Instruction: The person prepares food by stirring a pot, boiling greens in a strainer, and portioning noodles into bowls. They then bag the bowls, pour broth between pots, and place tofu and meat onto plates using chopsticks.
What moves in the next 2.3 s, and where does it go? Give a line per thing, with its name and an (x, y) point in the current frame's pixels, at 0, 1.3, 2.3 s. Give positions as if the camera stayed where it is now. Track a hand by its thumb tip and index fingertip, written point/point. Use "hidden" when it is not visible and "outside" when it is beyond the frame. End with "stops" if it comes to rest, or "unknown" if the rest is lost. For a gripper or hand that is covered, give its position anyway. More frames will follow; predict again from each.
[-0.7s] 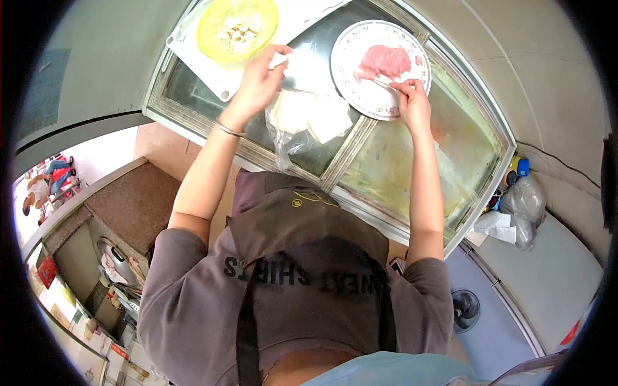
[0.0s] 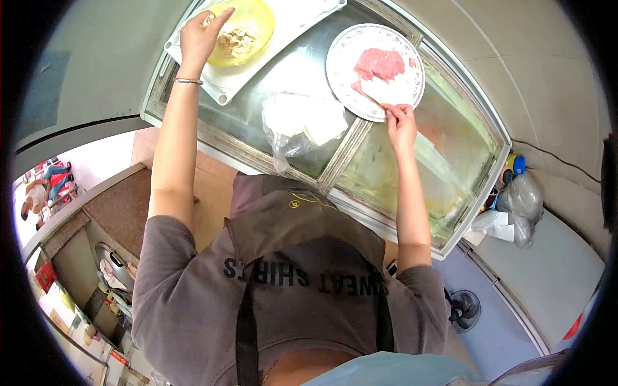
small flat filling spatula: (373, 99) (380, 101) (366, 114)
left hand: (233, 16)/(219, 19) (310, 100)/(307, 88) (215, 34)/(201, 25)
right hand: (391, 113)/(388, 106) (388, 105)/(382, 100) (388, 128)/(382, 122)

